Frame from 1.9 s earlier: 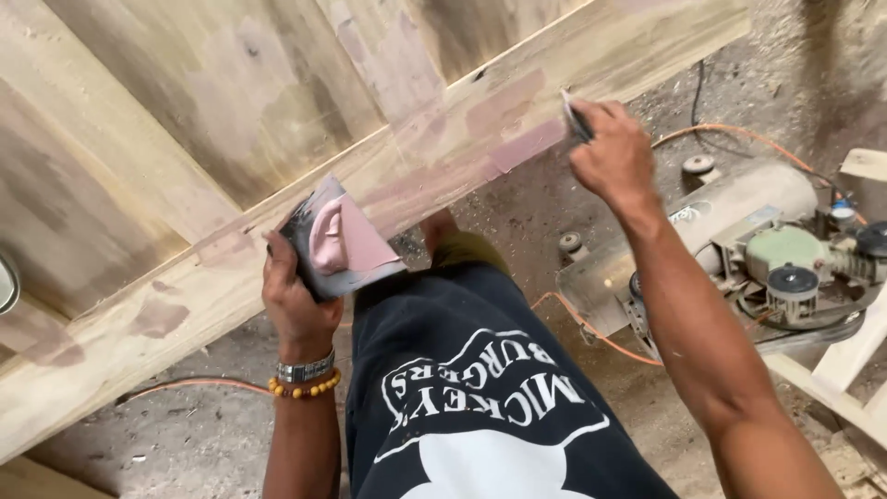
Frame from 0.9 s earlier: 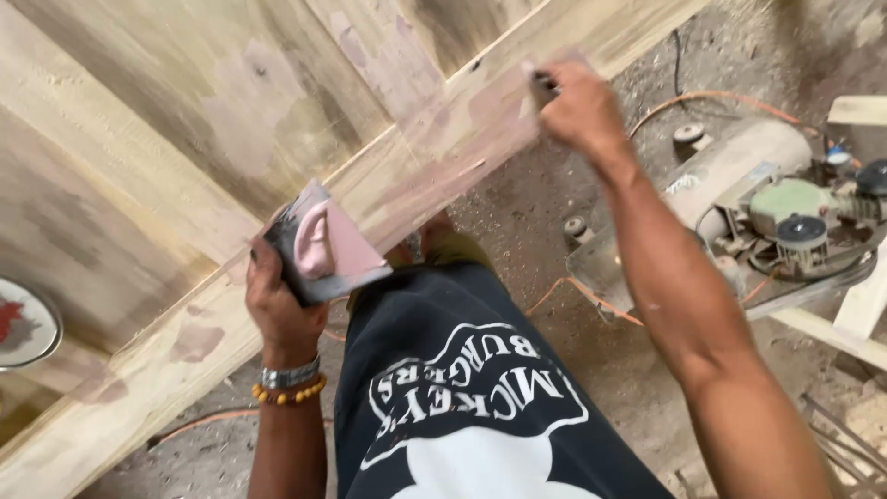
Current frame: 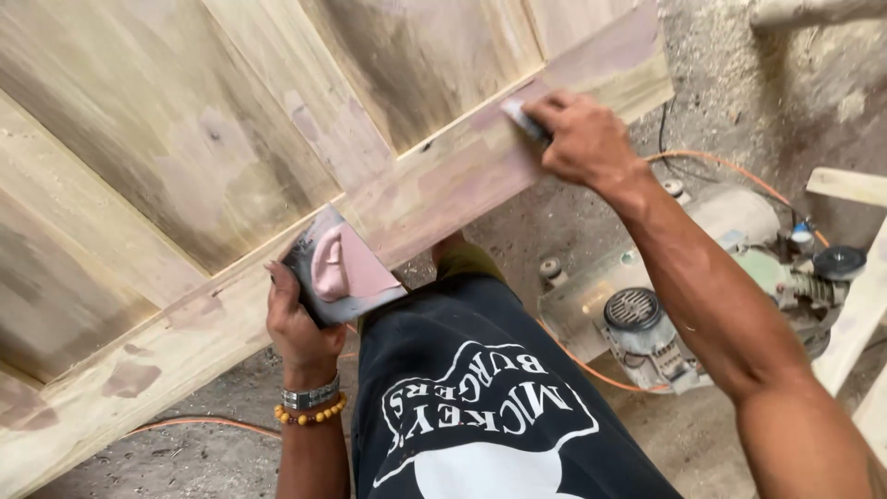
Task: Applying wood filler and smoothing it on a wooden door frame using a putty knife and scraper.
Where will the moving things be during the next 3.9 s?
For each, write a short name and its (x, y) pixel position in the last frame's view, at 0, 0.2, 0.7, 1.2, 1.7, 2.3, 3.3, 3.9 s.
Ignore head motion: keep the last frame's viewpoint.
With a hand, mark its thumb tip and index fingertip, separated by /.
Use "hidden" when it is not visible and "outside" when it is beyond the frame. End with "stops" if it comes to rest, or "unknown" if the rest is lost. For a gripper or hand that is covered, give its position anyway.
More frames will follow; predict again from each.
wide metal scraper with pink filler: (337, 270) (343, 257) (368, 238) (394, 225) (360, 225) (463, 191) (578, 17) (627, 50)
black-handled putty knife: (525, 121) (505, 119) (605, 135) (546, 153) (627, 73) (552, 186) outside outside
left hand: (265, 263)/(306, 228) (266, 256)/(307, 220) (290, 234)/(330, 197) (321, 213)/(367, 184) (285, 225)/(329, 196) (397, 204)/(423, 165) (534, 51)/(534, 20) (583, 105)/(571, 75)
right hand: (548, 139)/(528, 111) (525, 134)/(505, 97) (625, 149)/(601, 117) (569, 184)/(543, 149) (633, 80)/(618, 59) (589, 205)/(543, 175) outside outside

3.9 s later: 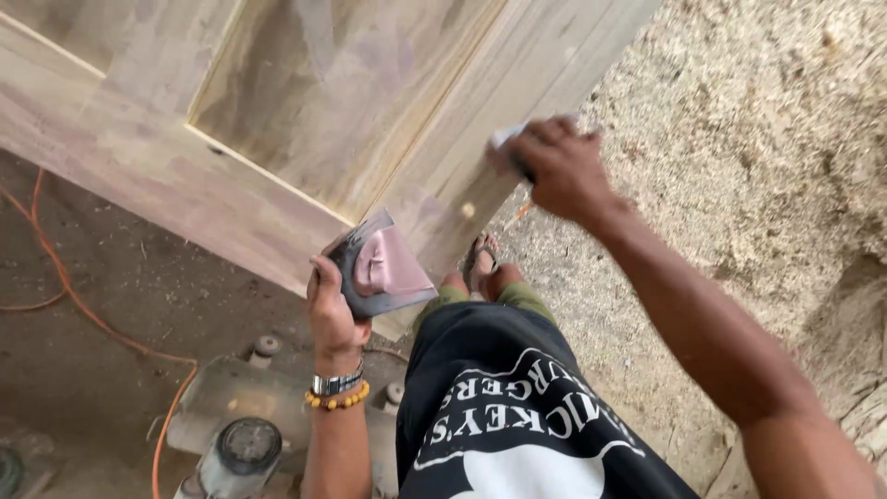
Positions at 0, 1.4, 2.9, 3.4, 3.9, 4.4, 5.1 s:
wide metal scraper with pink filler: (378, 269) outside (419, 12) outside outside (558, 2) (567, 33)
black-handled putty knife: (510, 151) outside outside outside outside outside outside
left hand: (313, 259)/(344, 238) outside outside outside outside (503, 9)/outside (514, 38)/(526, 26)
right hand: (536, 176)/(506, 148) outside outside outside outside outside outside

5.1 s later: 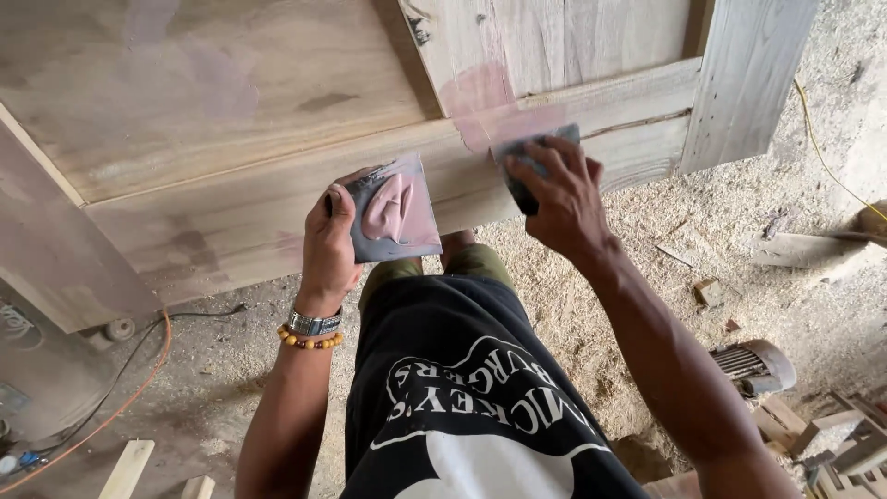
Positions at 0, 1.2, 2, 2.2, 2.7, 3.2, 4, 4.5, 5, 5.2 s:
wide metal scraper with pink filler: (391, 211) (463, 221) (471, 147) (472, 156) (473, 158) (502, 174) (546, 185) (533, 101) (508, 142) (498, 151)
black-handled putty knife: (534, 162) (541, 219) (575, 152) (587, 180) (604, 169) (641, 142) (632, 190) (632, 171) (626, 171) (610, 161)
left hand: (340, 185)/(371, 175) (420, 185)/(434, 212) (421, 115)/(448, 126) (426, 123)/(449, 141) (432, 130)/(453, 136) (466, 144)/(482, 147) (523, 137)/(530, 150) (495, 77)/(511, 64) (467, 110)/(474, 139) (460, 121)/(465, 151)
right hand: (529, 196)/(509, 160) (546, 250)/(518, 216) (570, 194)/(555, 160) (582, 220)/(563, 182) (594, 212)/(575, 175) (623, 175)/(616, 139) (630, 220)/(615, 185) (608, 206)/(599, 175) (613, 206)/(602, 170) (596, 191)/(586, 155)

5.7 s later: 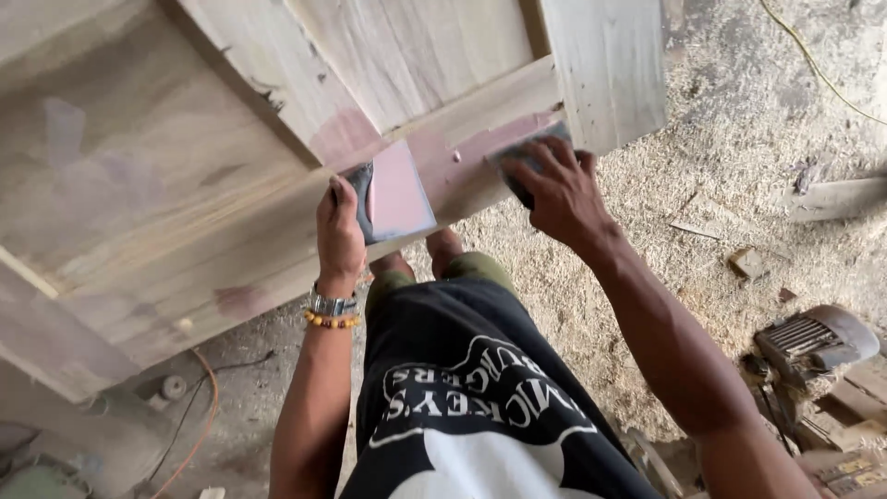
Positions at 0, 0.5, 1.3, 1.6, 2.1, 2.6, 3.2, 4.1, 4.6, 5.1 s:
wide metal scraper with pink filler: (388, 195) (412, 193) (395, 211) (378, 213) (253, 258) (185, 296) (277, 278) (412, 258) (390, 272) (356, 279)
black-handled putty knife: (529, 158) (552, 148) (590, 135) (535, 172) (464, 228) (448, 247) (529, 206) (566, 163) (550, 173) (555, 210)
left hand: (342, 181)/(360, 205) (365, 176)/(390, 177) (353, 195)/(373, 211) (325, 208)/(352, 199) (175, 267)/(221, 234) (100, 311)/(151, 273) (204, 274)/(254, 248) (361, 249)/(382, 227) (334, 263)/(364, 239) (296, 268)/(334, 248)
right hand: (527, 195)/(507, 174) (546, 186)/(528, 157) (621, 153)/(592, 127) (543, 189)/(513, 166) (483, 239)/(451, 211) (464, 257)/(437, 238) (533, 232)/(505, 205) (573, 197)/(553, 171) (562, 179)/(544, 167) (569, 237)/(539, 206)

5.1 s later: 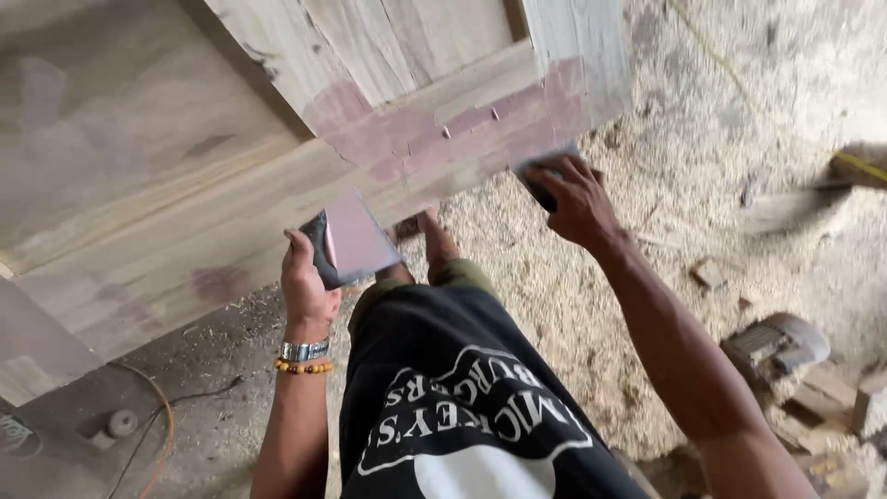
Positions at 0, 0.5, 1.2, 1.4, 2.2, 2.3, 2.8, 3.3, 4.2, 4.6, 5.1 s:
wide metal scraper with pink filler: (348, 243) (328, 260) (440, 237) (499, 232) (718, 150) (690, 199) (696, 205) (584, 252) (524, 272) (529, 268) (545, 250)
black-handled putty knife: (542, 175) (581, 129) (474, 258) (573, 213) (776, 149) (750, 174) (795, 143) (655, 58) (567, 61) (598, 62) (606, 57)
left hand: (287, 226)/(325, 212) (267, 258)/(303, 237) (396, 220)/(436, 210) (443, 207)/(480, 202) (704, 173)/(682, 132) (677, 246)/(651, 204) (640, 222)/(653, 194) (554, 301)/(543, 256) (488, 296)/(492, 262) (491, 298)/(495, 262) (505, 279)/(506, 247)
right hand: (555, 203)/(527, 170) (599, 147)/(572, 119) (490, 296)/(461, 282) (572, 226)/(550, 219) (784, 199)/(760, 195) (790, 209)/(752, 208) (802, 148)/(798, 173) (674, 48)/(632, 64) (598, 54)/(553, 55) (630, 52)/(584, 59) (635, 46)/(600, 63)

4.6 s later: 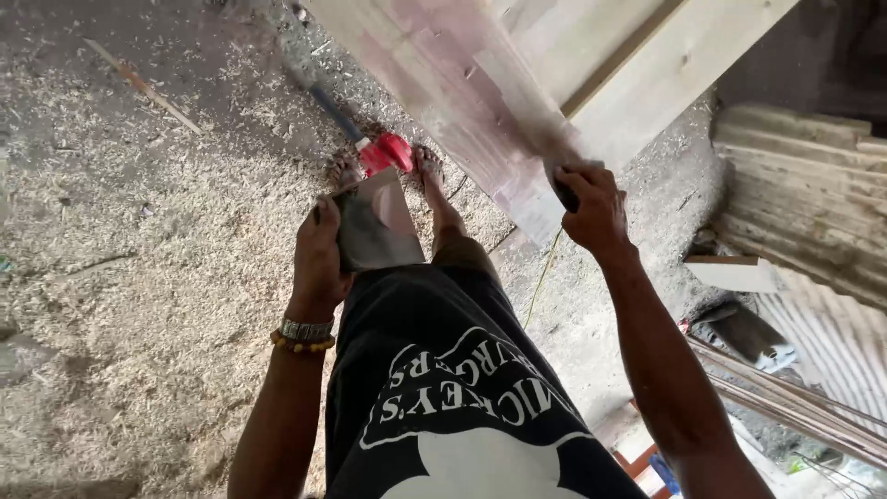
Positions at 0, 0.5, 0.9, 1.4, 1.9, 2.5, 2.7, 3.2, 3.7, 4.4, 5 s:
wide metal scraper with pink filler: (377, 223) (403, 229) (410, 240) (399, 239) (374, 236) (382, 247) (389, 245) (406, 241) (564, 194) (605, 133) (572, 174)
black-handled putty knife: (561, 186) (565, 191) (562, 194) (560, 160) (571, 173) (557, 181) (548, 169) (548, 210) (628, 231) (728, 105) (700, 72)
left hand: (320, 196)/(357, 186) (352, 202)/(379, 190) (354, 223)/(386, 205) (344, 219)/(372, 195) (314, 213)/(356, 208) (327, 224)/(363, 215) (337, 224)/(376, 219) (354, 225)/(389, 210) (531, 185)/(563, 172) (571, 141)/(566, 126) (529, 185)/(534, 155)
right hand: (578, 204)/(559, 173) (581, 207)/(560, 188) (582, 220)/(554, 192) (550, 158)/(556, 154) (584, 192)/(569, 160) (575, 210)/(547, 182) (568, 189)/(542, 163) (569, 233)/(546, 202) (608, 289)/(621, 259) (724, 136)/(709, 118) (722, 91)/(690, 60)

